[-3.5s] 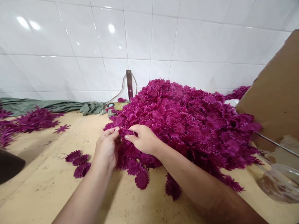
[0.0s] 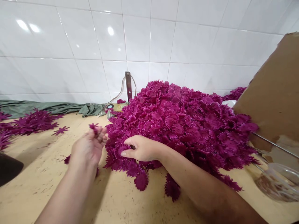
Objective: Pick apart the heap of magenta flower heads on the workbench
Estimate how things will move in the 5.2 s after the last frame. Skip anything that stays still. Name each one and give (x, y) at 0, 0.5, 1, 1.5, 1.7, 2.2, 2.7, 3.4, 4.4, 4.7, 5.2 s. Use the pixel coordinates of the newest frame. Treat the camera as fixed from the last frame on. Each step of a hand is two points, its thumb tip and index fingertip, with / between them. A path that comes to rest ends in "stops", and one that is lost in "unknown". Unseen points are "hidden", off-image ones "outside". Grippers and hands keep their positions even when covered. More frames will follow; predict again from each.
magenta flower head stack: (127, 148) (133, 128) (133, 128) (130, 131) (128, 132) (126, 146) (133, 128) (130, 131) (132, 131) (134, 129) (131, 131)
left hand: (98, 131)/(100, 129) (121, 128)/(117, 128) (125, 130)/(119, 128) (134, 134)/(132, 128) (125, 130)/(123, 131) (103, 130)/(100, 129) (120, 126)/(116, 134) (131, 132)/(130, 128) (119, 129)/(115, 128) (117, 129)/(114, 123) (130, 136)/(133, 131)
right hand: (121, 155)/(130, 153) (128, 130)/(127, 129) (129, 130)/(128, 132) (131, 123)/(134, 135) (122, 136)/(130, 140) (124, 149)/(122, 147) (129, 130)/(129, 132) (131, 125)/(139, 134) (128, 135)/(127, 135) (132, 127)/(136, 134) (129, 131)/(133, 136)

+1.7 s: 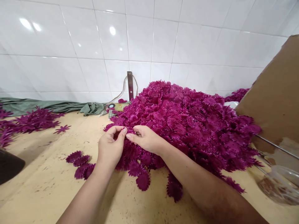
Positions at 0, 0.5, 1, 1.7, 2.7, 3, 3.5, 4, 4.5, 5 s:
magenta flower head stack: (130, 132) (128, 145) (135, 128) (132, 131) (135, 130) (136, 129) (133, 131) (127, 134) (133, 131) (132, 132)
left hand: (127, 129)/(125, 131) (104, 129)/(102, 128) (122, 126)/(118, 133) (133, 131)/(132, 127) (121, 128)/(117, 127) (119, 128)/(116, 122) (131, 136)/(134, 131) (120, 127)/(120, 132) (117, 133)/(115, 125) (133, 135)/(135, 127)
right hand: (124, 136)/(132, 139) (126, 149)/(124, 147) (131, 129)/(131, 132) (133, 124)/(141, 134) (130, 134)/(129, 134) (134, 126)/(138, 133) (131, 130)/(135, 136) (126, 139)/(129, 141) (129, 134)/(128, 135) (133, 124)/(139, 135)

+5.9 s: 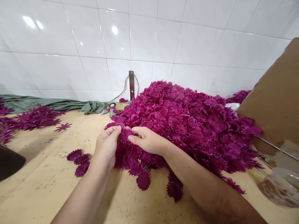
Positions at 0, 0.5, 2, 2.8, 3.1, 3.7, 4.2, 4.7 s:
magenta flower head stack: (125, 134) (130, 138) (138, 126) (130, 133) (130, 127) (126, 135) (136, 123) (133, 128)
left hand: (123, 128)/(122, 130) (114, 130)/(110, 123) (123, 128)/(121, 123) (130, 129)/(127, 131) (128, 126)/(124, 123) (117, 127)/(111, 129) (117, 127)/(118, 124) (139, 132)/(135, 128)
right hand: (127, 138)/(131, 141) (132, 140)/(130, 141) (135, 128)/(134, 128) (124, 136)/(131, 139) (129, 127)/(139, 134) (125, 137)/(131, 139) (134, 123)/(134, 123) (131, 123)/(143, 131)

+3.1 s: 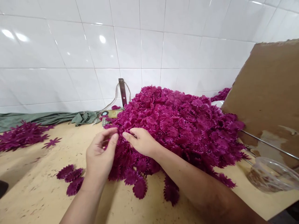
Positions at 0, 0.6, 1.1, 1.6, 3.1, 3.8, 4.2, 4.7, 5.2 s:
magenta flower head stack: (122, 136) (119, 144) (128, 130) (126, 136) (125, 136) (126, 138) (121, 143) (119, 140) (117, 137)
left hand: (120, 135)/(116, 131) (109, 137)/(103, 139) (109, 137)/(110, 133) (131, 140)/(127, 136) (124, 140)/(124, 131) (126, 140)/(126, 137) (124, 142)/(124, 141) (117, 136)/(115, 138) (97, 140)/(93, 139)
right hand: (122, 135)/(132, 141) (117, 146)/(124, 148) (127, 131)/(126, 130) (123, 131)/(136, 138) (124, 135)/(128, 141) (126, 135)/(125, 139) (123, 140)/(126, 145) stops

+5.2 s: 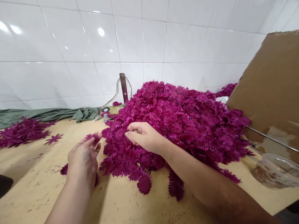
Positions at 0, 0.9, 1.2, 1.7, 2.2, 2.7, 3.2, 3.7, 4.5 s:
magenta flower head stack: (120, 134) (119, 133) (121, 136) (126, 137) (131, 134) (128, 135) (124, 135) (129, 136) (124, 135)
left hand: (99, 137)/(94, 136) (124, 131)/(119, 144) (127, 131)/(123, 146) (138, 140)/(134, 134) (138, 137)/(132, 146) (136, 136)/(131, 140) (126, 131)/(124, 143) (133, 135)/(127, 144) (130, 133)/(122, 143)
right hand: (125, 137)/(130, 141) (123, 133)/(129, 135) (120, 140)/(125, 136) (130, 134)/(119, 134) (134, 121)/(133, 124) (152, 119)/(144, 110) (126, 139)/(126, 138) (165, 107)/(162, 106) (126, 132)/(128, 131)

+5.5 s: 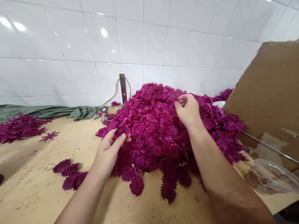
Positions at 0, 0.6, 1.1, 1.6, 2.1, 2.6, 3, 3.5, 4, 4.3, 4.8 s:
magenta flower head stack: (122, 132) (122, 134) (121, 136) (123, 135) (128, 134) (125, 134) (125, 133) (122, 134) (124, 133) (127, 137) (127, 132)
left hand: (130, 134)/(125, 135) (127, 134)/(122, 139) (125, 132)/(121, 146) (127, 133)/(127, 143) (135, 133)/(134, 142) (129, 137)/(127, 139) (129, 135)/(124, 137) (125, 133)/(119, 143) (129, 133)/(127, 139) (131, 136)/(127, 142) (132, 136)/(128, 136)
right hand: (174, 103)/(174, 100) (126, 131)/(126, 132) (123, 137)/(121, 137) (126, 134)/(125, 138) (137, 117)/(139, 122) (157, 111)/(154, 107) (129, 127)/(129, 131) (124, 134)/(121, 130) (127, 131)/(126, 134) (156, 109)/(152, 112) (128, 127)/(128, 128)

